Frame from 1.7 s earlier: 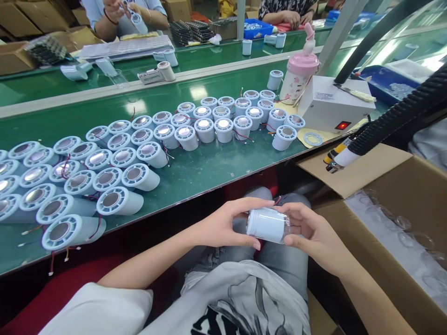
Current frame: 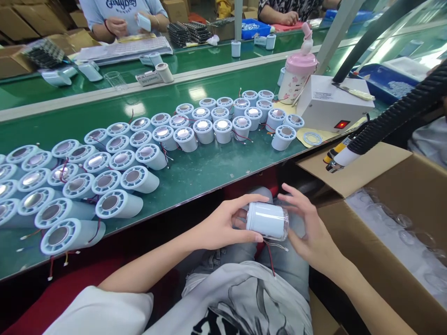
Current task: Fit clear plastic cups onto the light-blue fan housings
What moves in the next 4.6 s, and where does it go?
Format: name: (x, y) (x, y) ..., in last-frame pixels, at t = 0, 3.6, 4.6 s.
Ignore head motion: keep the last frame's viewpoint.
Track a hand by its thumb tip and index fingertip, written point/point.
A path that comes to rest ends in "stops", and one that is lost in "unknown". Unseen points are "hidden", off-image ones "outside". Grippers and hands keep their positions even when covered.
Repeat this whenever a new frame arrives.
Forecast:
light-blue fan housing: (265, 221) (240, 82) (240, 82)
light-blue fan housing: hidden (244, 234) (263, 225)
clear plastic cup: hidden (299, 217) (284, 228)
left hand: (267, 243)/(269, 202) (236, 218)/(254, 219) (275, 243)/(274, 213)
right hand: (283, 222)/(280, 204) (301, 235)/(290, 214) (278, 231)/(279, 240)

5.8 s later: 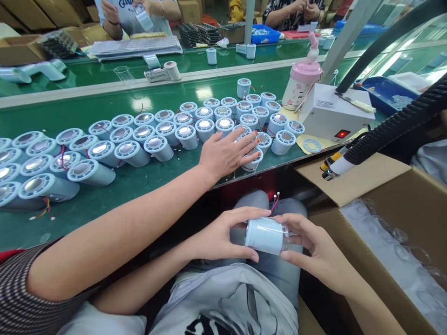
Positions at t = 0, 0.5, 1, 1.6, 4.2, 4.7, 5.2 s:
light-blue fan housing: (264, 235) (267, 235) (335, 180) (346, 182) (213, 65) (218, 69) (218, 69)
clear plastic cup: (275, 238) (273, 236) (309, 192) (306, 196) hidden hidden hidden
light-blue fan housing: hidden hidden hidden hidden hidden (233, 141) (258, 196)
left hand: (244, 154)/(260, 127) (237, 135)/(253, 142) (311, 187)/(312, 169) (296, 204)/(304, 177) (248, 102)/(235, 101) (264, 165)/(249, 165) (254, 176)/(260, 182)
right hand: (280, 252)/(275, 223) (283, 236)/(275, 222) (318, 194)/(307, 190) (321, 195)/(304, 193) unknown

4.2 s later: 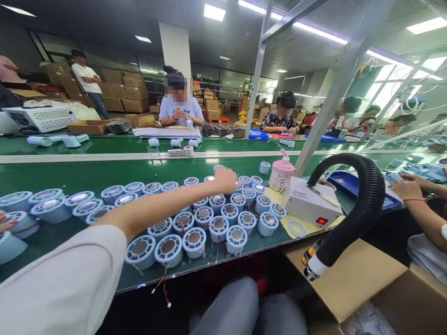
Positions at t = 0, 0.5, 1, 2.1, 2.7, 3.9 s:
light-blue fan housing: (219, 171) (274, 188) stops
light-blue fan housing: hidden (229, 219) (243, 298) outside outside outside
left hand: (245, 187)/(236, 184) (257, 249)/(242, 247) (239, 270)/(247, 276) outside/(273, 332) outside/(275, 327) outside

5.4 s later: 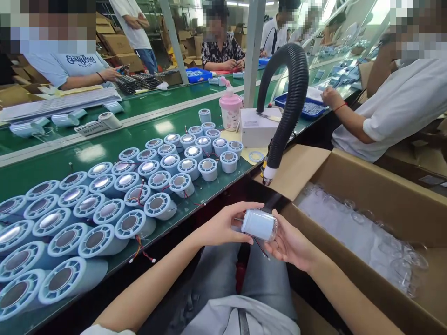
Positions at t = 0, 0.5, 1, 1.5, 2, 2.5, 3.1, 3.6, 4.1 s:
light-blue fan housing: (258, 224) (244, 257) (239, 315) (259, 320) (254, 275) (215, 272) outside outside outside
clear plastic cup: (264, 226) (258, 256) (255, 296) (267, 300) (261, 274) (238, 271) outside outside outside
large open cardboard box: (363, 228) (363, 228) (363, 228) (363, 228) (363, 228) (363, 228) (363, 228) (375, 236) (383, 247)
left hand: (256, 248)/(262, 209) (248, 285)/(252, 228) (237, 334)/(248, 253) (263, 333)/(261, 264) (265, 281)/(264, 257) (222, 294)/(235, 242) outside/(222, 293) outside/(196, 310) outside/(212, 326)
right hand: (270, 213)/(255, 234) (265, 274)/(255, 247) (261, 321)/(249, 264) (277, 329)/(263, 273) (265, 294)/(258, 260) (245, 289)/(240, 254) (255, 318)/(243, 284) (340, 256)/(350, 245) (338, 253)/(349, 244)

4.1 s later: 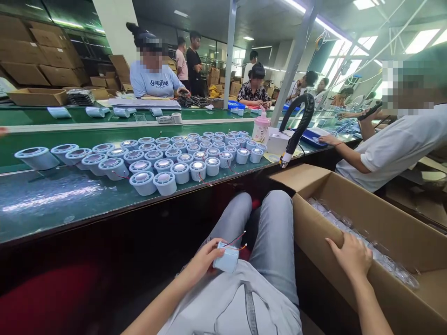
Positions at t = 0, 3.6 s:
light-blue fan housing: (226, 258) (218, 115)
large open cardboard box: (370, 242) (304, 180)
left hand: (226, 249)/(228, 246) (218, 164)/(229, 158)

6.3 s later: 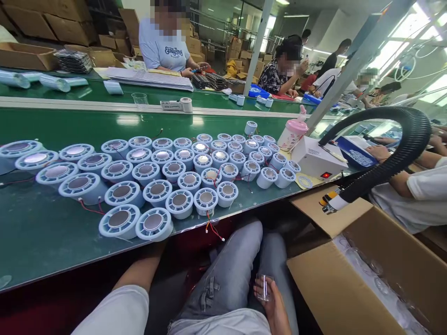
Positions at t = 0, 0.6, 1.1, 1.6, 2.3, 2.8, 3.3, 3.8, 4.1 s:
light-blue fan housing: hidden hidden (244, 265) (266, 246) (275, 238) (319, 266) (321, 264) (318, 249) (314, 249)
clear plastic cup: (263, 288) (271, 289) (270, 264) (286, 257) (287, 246) (332, 271) (334, 269) (330, 254) (325, 253)
right hand: (273, 281)/(263, 279) (284, 282)/(268, 274) (268, 277)/(258, 253) (279, 264)/(280, 265) (288, 260)/(283, 239) (340, 290)/(325, 260) (346, 273)/(325, 253) (336, 235)/(322, 254) (321, 230)/(321, 271)

